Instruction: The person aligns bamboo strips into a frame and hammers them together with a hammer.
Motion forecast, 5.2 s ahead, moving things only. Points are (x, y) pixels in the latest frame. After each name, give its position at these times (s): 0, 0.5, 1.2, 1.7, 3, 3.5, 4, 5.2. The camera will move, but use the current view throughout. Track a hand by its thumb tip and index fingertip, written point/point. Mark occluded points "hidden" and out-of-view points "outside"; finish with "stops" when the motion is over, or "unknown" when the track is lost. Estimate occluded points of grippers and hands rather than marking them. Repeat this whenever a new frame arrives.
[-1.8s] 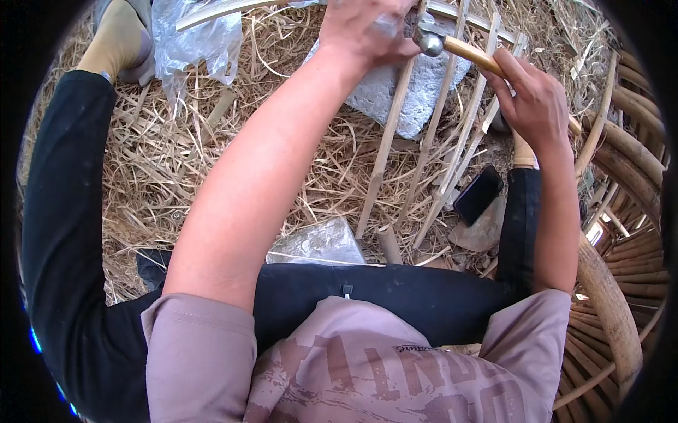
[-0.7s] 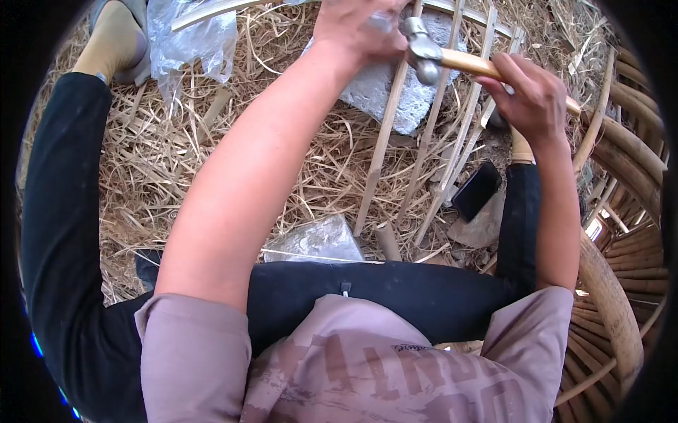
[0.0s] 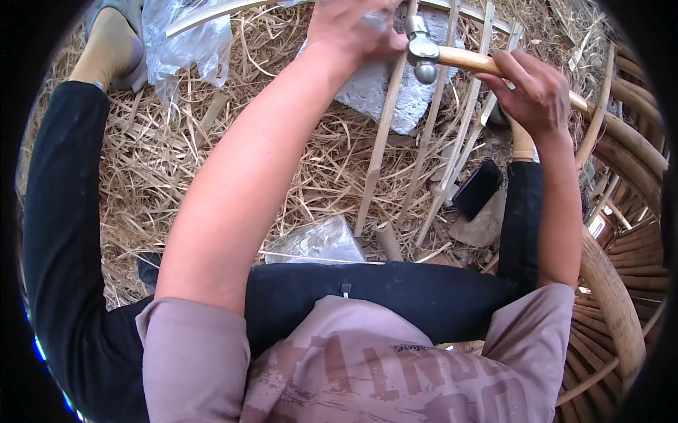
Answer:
wooden-handled ball-peen hammer: (489, 65) (487, 70) (491, 57) (489, 61) (501, 42) (500, 41) (503, 42) (575, 105)
left hand: (410, 25)/outside (406, 30)/outside (415, 29)/outside (406, 26)/outside (415, 29)/outside (419, 32)/outside (419, 32)/outside (431, 37)/outside
right hand: (476, 73)/(498, 65) (472, 74)/(495, 69) (477, 66)/(495, 58) (472, 68)/(494, 61) (490, 43)/(486, 44) (492, 43)/(486, 44) (493, 41)/(485, 30) (575, 109)/(568, 120)

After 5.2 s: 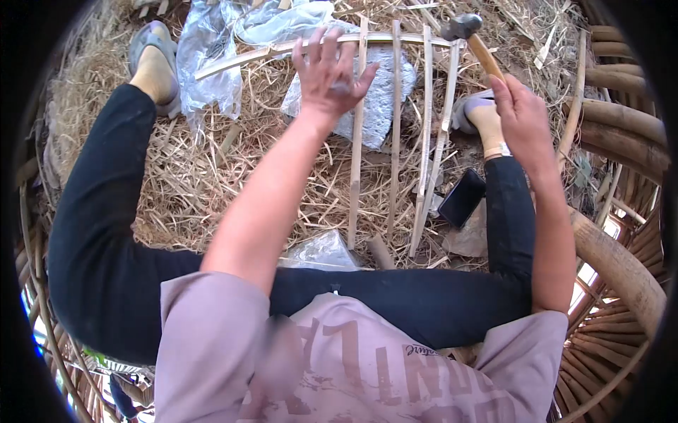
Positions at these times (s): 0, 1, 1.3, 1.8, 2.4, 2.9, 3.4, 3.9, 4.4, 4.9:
wooden-handled ball-peen hammer: (496, 76) (534, 129) (553, 135) (552, 140) (556, 142) (558, 149) (537, 192) (534, 190) (530, 183) (528, 179)
comb-shaped bamboo strip frame: (396, 122) (392, 128) (401, 120) (483, 175) (564, 159) (500, 99) (508, 118) (502, 128) (498, 127) (485, 121)
left hand: (377, 65)/(348, 40) (359, 81)/(343, 77) (383, 55)/(376, 49) (545, 146)/(533, 128) (571, 155)/(562, 132) (494, 57)/(498, 54) (474, 59)/(475, 57) (486, 77)/(483, 75) (492, 77)/(491, 73) (466, 65)/(464, 65)
right hand: (493, 77)/(498, 93) (534, 121)/(524, 142) (558, 123)/(543, 144) (564, 120)/(546, 137) (568, 120)/(551, 137) (576, 128)/(560, 115) (563, 141)/(546, 147) (557, 139)/(544, 150) (553, 133)/(543, 143) (548, 130)/(540, 140)

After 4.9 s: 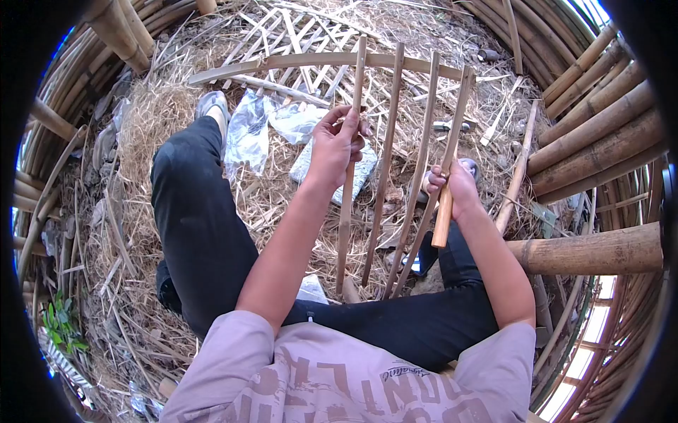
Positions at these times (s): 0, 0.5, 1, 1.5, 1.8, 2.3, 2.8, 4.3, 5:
wooden-handled ball-peen hammer: (446, 192) (426, 183) (403, 207) (422, 187) (371, 155) (358, 146) (359, 150) (360, 148) (358, 157)
comb-shaped bamboo strip frame: (388, 146) (372, 163) (352, 197) (350, 191) stops
left hand: (355, 110)/(358, 113) (348, 127)/(351, 128) (335, 169)/(330, 169) (338, 158)/(315, 141) (351, 159)/(320, 130) stops
right hand: (448, 154)/(444, 161) (430, 158)/(422, 165) (401, 186)/(395, 196) (415, 173)/(414, 180) (364, 154)/(370, 154) (350, 149)/(359, 148) (353, 150)/(359, 154) (348, 148)/(354, 152) (354, 158)/(363, 162)

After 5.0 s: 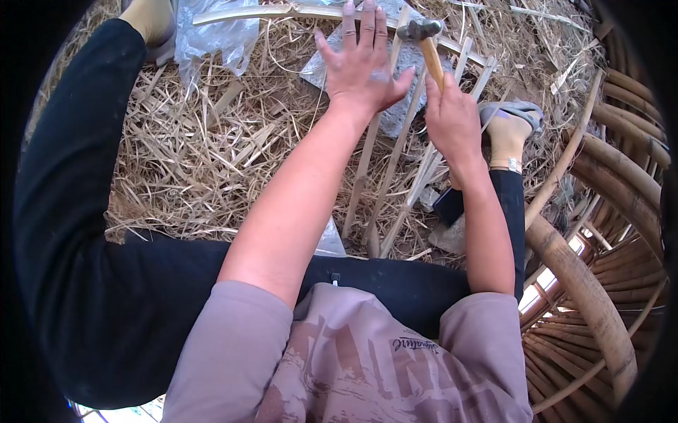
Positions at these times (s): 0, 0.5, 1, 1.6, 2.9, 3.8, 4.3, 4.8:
wooden-handled ball-peen hammer: (439, 78) (444, 75) (457, 76) (491, 95) (480, 105) (495, 95) (519, 99) (517, 97)
comb-shaped bamboo strip frame: (404, 131) (403, 131) (407, 123) (408, 124) (399, 128) (407, 118) (427, 109) (419, 110)
left hand: (413, 71)/(384, 12) (411, 70)/(381, 12) (409, 65)/(376, 8) (414, 69)/(380, 12) (397, 75)/(377, 66) (409, 54)/(400, 55) (452, 37)/(443, 42) (439, 36)/(432, 43)
right hand: (433, 81)/(441, 87) (427, 74)/(435, 77) (443, 74)/(450, 84) (472, 71)/(482, 90) (462, 86)/(483, 94) (472, 73)/(492, 88) (502, 67)/(508, 86) (496, 71)/(506, 87)

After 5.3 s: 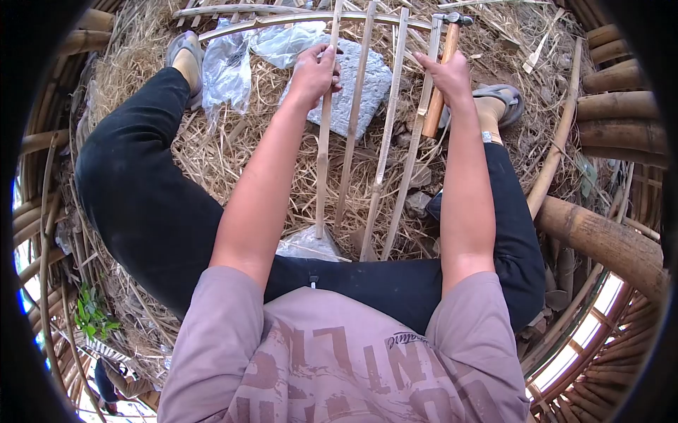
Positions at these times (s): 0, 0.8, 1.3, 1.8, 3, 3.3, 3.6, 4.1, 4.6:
wooden-handled ball-peen hammer: (445, 68) (446, 68) (445, 68) (439, 76) (463, 63) (439, 74) (434, 83) (445, 66) (447, 64)
comb-shaped bamboo strip frame: (356, 106) (354, 115) (355, 113) (358, 117) (359, 92) (358, 102) (360, 106) (371, 102) (373, 114)
left hand: (334, 48)/(338, 55) (332, 48)/(338, 56) (332, 50)/(337, 58) (338, 67)/(340, 72) (326, 47)/(327, 43) (334, 67)/(335, 64) (338, 76)/(335, 75) (345, 81)/(342, 77) (352, 83)/(351, 83)
right hand: (416, 56)/(434, 59) (418, 57)/(436, 54) (417, 59)/(437, 57) (412, 69)/(432, 70) (436, 43)/(460, 42) (419, 62)/(437, 59) (413, 72)/(433, 69) (424, 54)/(437, 55) (428, 54)/(445, 53)

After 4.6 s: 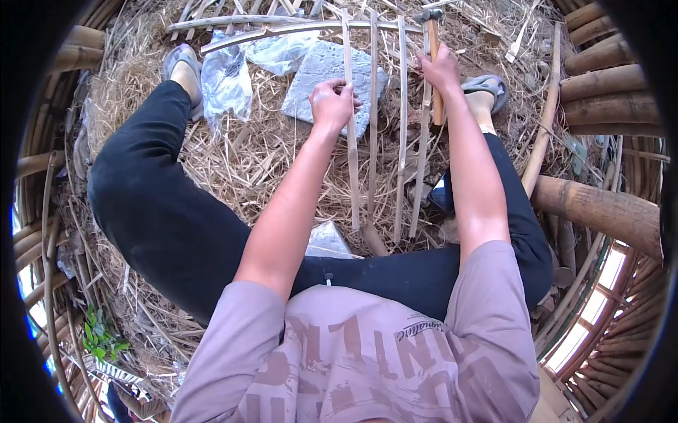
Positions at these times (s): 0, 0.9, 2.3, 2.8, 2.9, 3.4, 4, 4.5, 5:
wooden-handled ball-peen hammer: (435, 61) (417, 81) (439, 77) (486, 38) (491, 37) (493, 40) (466, 34) (452, 43) (442, 56)
comb-shaped bamboo strip frame: (374, 112) (367, 135) stops
left hand: (351, 85)/(349, 85) (342, 121)/(342, 121) (321, 102)/(303, 101) (295, 97)/(256, 72) (247, 138)/(209, 113) (187, 259)/(131, 236) (196, 283)/(209, 264) (125, 269)/(129, 260) (131, 260)/(136, 261)
right hand: (417, 53)/(433, 51) (403, 81)/(416, 76) (431, 76)/(441, 78) (490, 18)/(482, 22) (498, 15)/(488, 20) (503, 12)/(488, 19) (468, 7)/(460, 17) (446, 15)/(448, 16) (427, 37)/(435, 46)

